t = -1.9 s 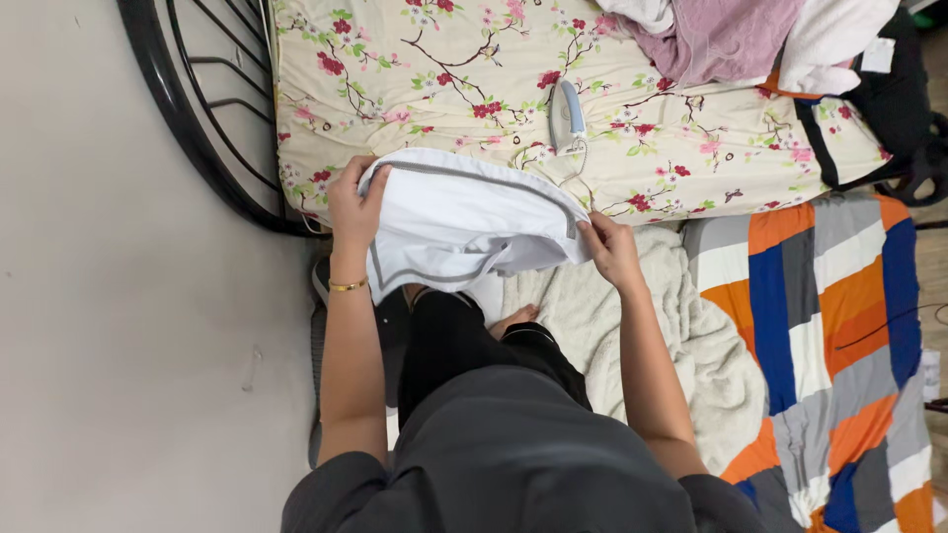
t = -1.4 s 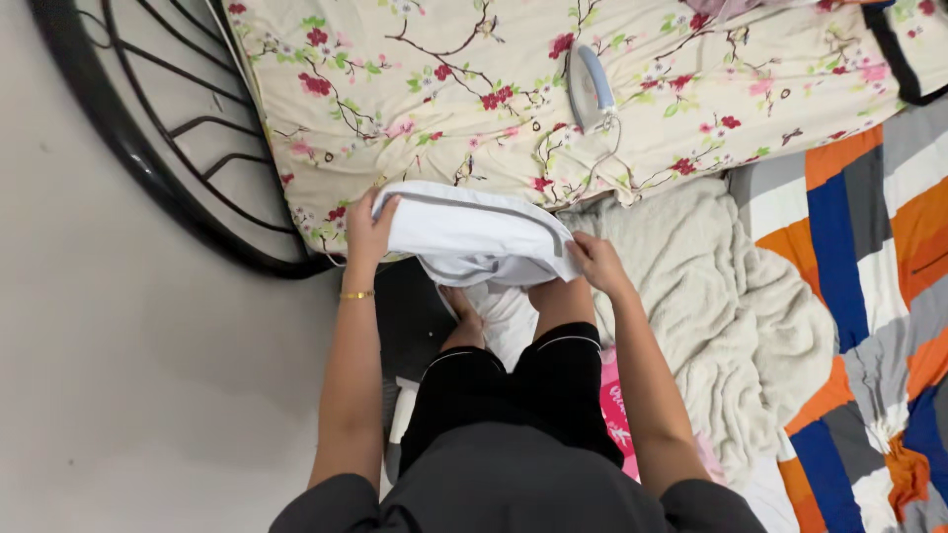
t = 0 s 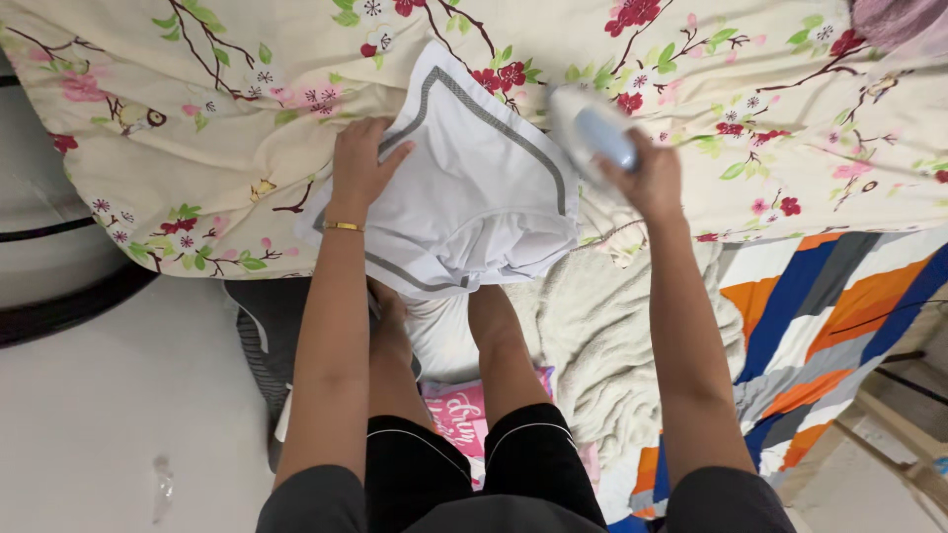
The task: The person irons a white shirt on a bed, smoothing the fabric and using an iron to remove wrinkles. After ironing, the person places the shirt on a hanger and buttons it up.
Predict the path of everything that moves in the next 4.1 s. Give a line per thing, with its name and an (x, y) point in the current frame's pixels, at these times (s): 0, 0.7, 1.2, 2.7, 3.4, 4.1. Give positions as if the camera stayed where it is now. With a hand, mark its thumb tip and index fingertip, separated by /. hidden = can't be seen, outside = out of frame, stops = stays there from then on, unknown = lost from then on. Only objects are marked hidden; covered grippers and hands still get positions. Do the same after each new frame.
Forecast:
white shirt with gray-trimmed collar: (462, 192) (440, 200) (428, 197) (431, 188) (431, 188) (432, 196)
white and blue iron: (595, 138) (447, 134) (439, 131) (501, 141) (514, 166) (424, 117)
left hand: (404, 142)/(390, 125) (373, 135)/(368, 140) (373, 136)/(372, 139) (368, 138)/(366, 146) stops
right hand: (599, 161)/(624, 141) (461, 137)/(467, 122) (456, 127)/(462, 112) (494, 167)/(516, 144) (500, 194)/(519, 170) (410, 146)/(439, 124)

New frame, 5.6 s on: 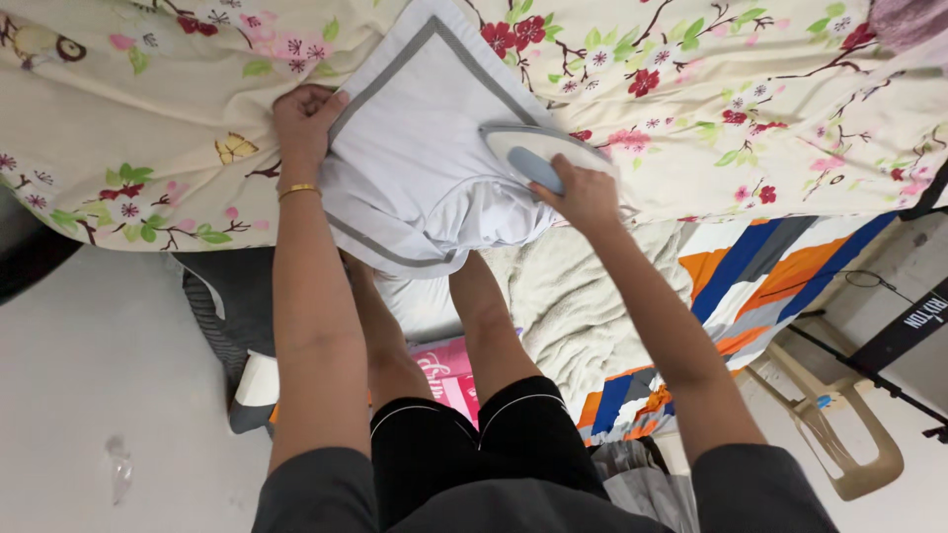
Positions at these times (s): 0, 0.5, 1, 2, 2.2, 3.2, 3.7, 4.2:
white shirt with gray-trimmed collar: (430, 155) (421, 174) (438, 157) (433, 171) (427, 164) (430, 161) (419, 173) (424, 264)
white and blue iron: (545, 158) (435, 88) (505, 40) (570, 137) (532, 167) (574, 172) (608, 177) (608, 177)
left hand: (347, 99)/(338, 105) (349, 99)/(345, 108) (351, 97)/(344, 109) (361, 114)/(339, 110) (348, 105)/(337, 109) (342, 133)/(313, 121) (324, 214)/(305, 216) (274, 322)/(279, 308)
right hand: (529, 189)/(556, 167) (419, 113)/(454, 88) (499, 40)/(540, 21) (568, 144)/(602, 133) (519, 181)/(555, 173) (562, 180)/(597, 176) (480, 93)/(507, 43) (549, 204)/(558, 195)

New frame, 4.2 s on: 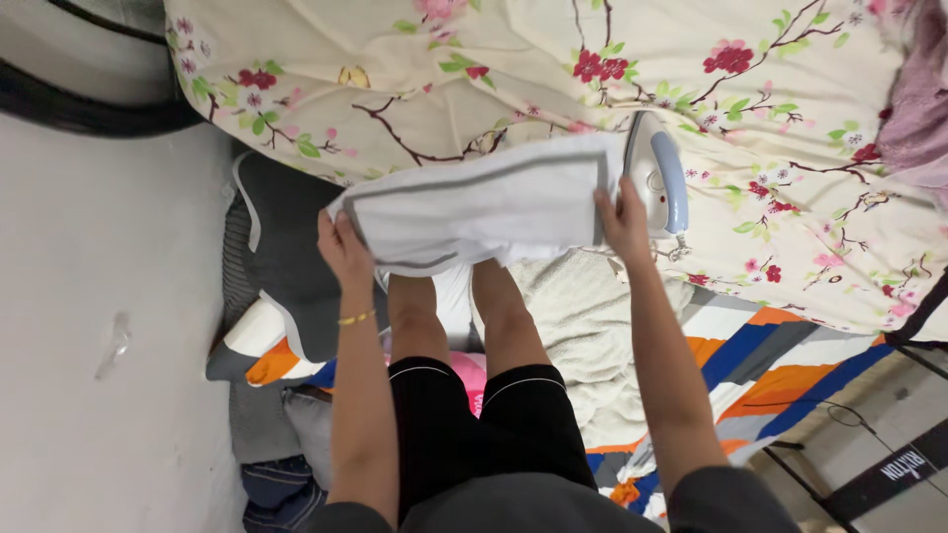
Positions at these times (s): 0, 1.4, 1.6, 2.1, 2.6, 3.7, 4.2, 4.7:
white shirt with gray-trimmed collar: (481, 207) (510, 122) (493, 125) (475, 132) (495, 127) (496, 156) (485, 141) (488, 131)
white and blue iron: (656, 178) (634, 110) (557, 91) (454, 22) (513, 53) (482, 99) (540, 138) (544, 134)
left hand: (342, 212)/(347, 205) (410, 91)/(405, 98) (408, 97)/(404, 103) (403, 106)/(397, 111) (400, 105)/(398, 108) (389, 103)/(391, 108) stops
right hand: (599, 192)/(608, 188) (633, 119)/(657, 129) (549, 104)/(581, 97) (436, 34)/(481, 41) (499, 69)/(533, 59) (475, 130)/(508, 119) (527, 162)/(557, 153) (535, 156)/(565, 145)

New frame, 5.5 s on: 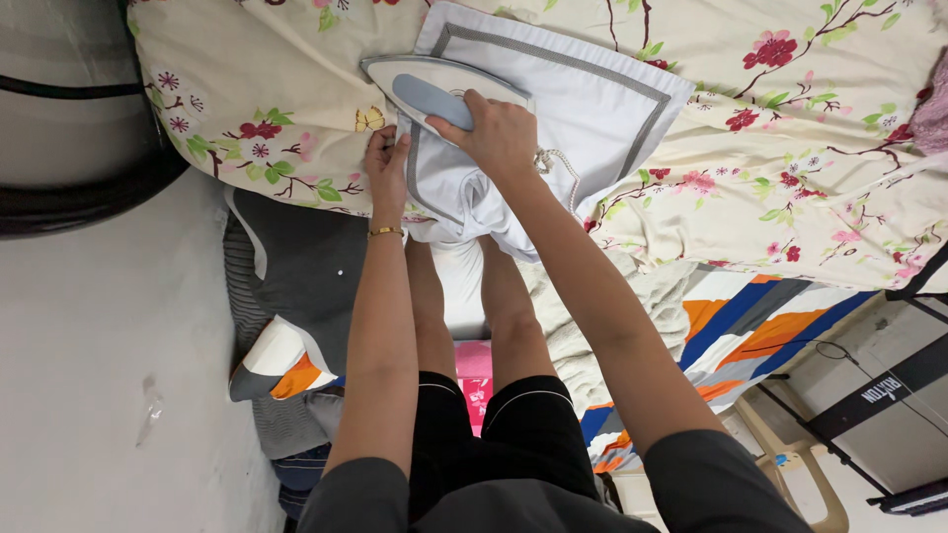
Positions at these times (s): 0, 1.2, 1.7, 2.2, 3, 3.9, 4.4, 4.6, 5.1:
white shirt with gray-trimmed collar: (555, 133) (514, 160) (503, 155) (520, 139) (509, 174) (552, 135) (511, 144) (512, 141) (486, 137)
white and blue iron: (444, 95) (541, 135) (493, 79) (581, 68) (506, 123) (452, 79) (615, 91) (605, 151) (558, 159)
right hand: (428, 120)/(468, 110) (531, 158)/(561, 140) (482, 102)/(522, 90) (571, 85)/(609, 78) (502, 158)/(538, 140) (433, 100)/(481, 92) (608, 106)/(646, 108) (601, 168)/(631, 155) (550, 188)/(581, 168)

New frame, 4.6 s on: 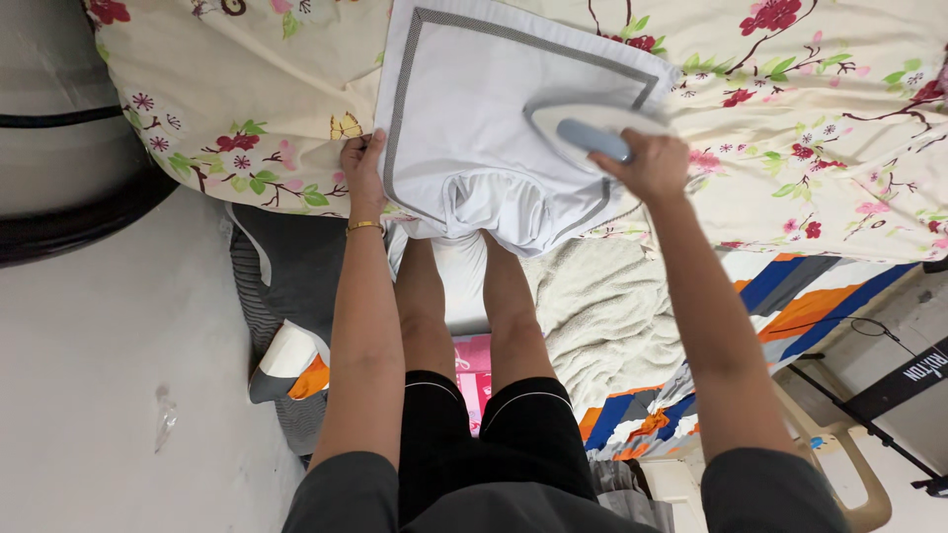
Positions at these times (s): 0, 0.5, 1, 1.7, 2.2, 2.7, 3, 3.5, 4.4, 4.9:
white shirt with gray-trimmed collar: (496, 133) (469, 131) (502, 129) (552, 133) (498, 140) (521, 129) (521, 149) (520, 189) (572, 185) (569, 183)
white and blue iron: (595, 136) (545, 149) (652, 96) (441, 111) (540, 52) (718, 115) (731, 130) (731, 130) (731, 130) (748, 131)
left hand: (380, 132)/(382, 138) (375, 130)/(377, 137) (378, 132)/(378, 139) (388, 161)/(387, 160) (406, 201)/(404, 203) (432, 232)/(423, 218) (427, 253)/(415, 238) (427, 274)/(420, 264) (516, 129)/(500, 106) (495, 173)/(480, 174)
right hand: (589, 156)/(620, 140) (536, 180)/(567, 157) (654, 101)/(679, 130) (428, 141)/(469, 124) (527, 70)/(573, 79) (729, 121)/(754, 135) (608, 97)/(629, 62) (570, 130)/(589, 111) (743, 219)/(766, 215) (758, 161)/(777, 173)

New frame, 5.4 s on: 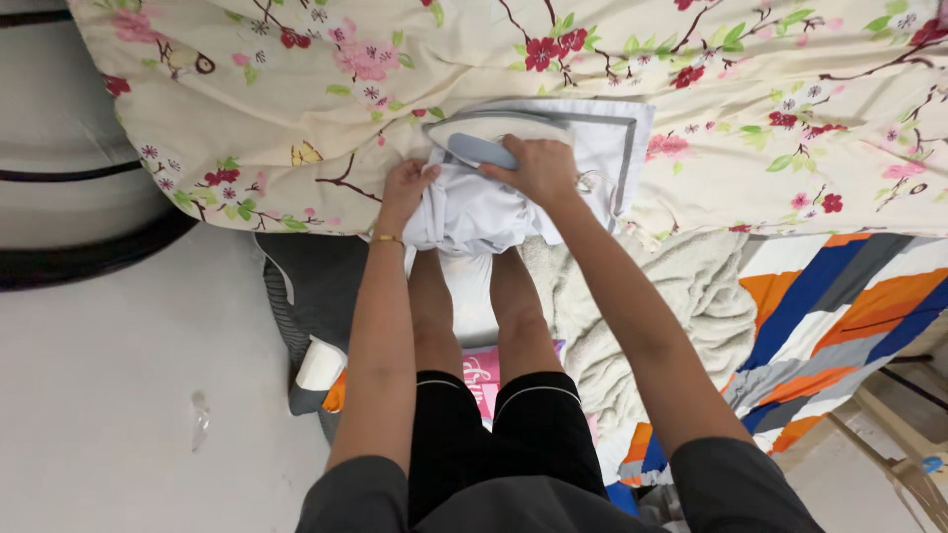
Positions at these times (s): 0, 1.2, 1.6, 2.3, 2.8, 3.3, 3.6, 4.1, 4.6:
white shirt with gray-trimmed collar: (504, 195) (495, 198) (512, 178) (503, 199) (501, 202) (543, 182) (506, 191) (509, 177) (547, 174)
white and blue iron: (496, 141) (474, 138) (584, 127) (486, 140) (519, 158) (464, 135) (501, 131) (566, 125) (457, 137)
right hand: (483, 172)/(510, 150) (456, 171)/(486, 150) (558, 150)/(589, 136) (471, 169)/(500, 148) (499, 181)/(528, 163) (441, 162)/(469, 141) (487, 159)/(516, 138) (548, 138)/(580, 128) (439, 163)/(468, 145)

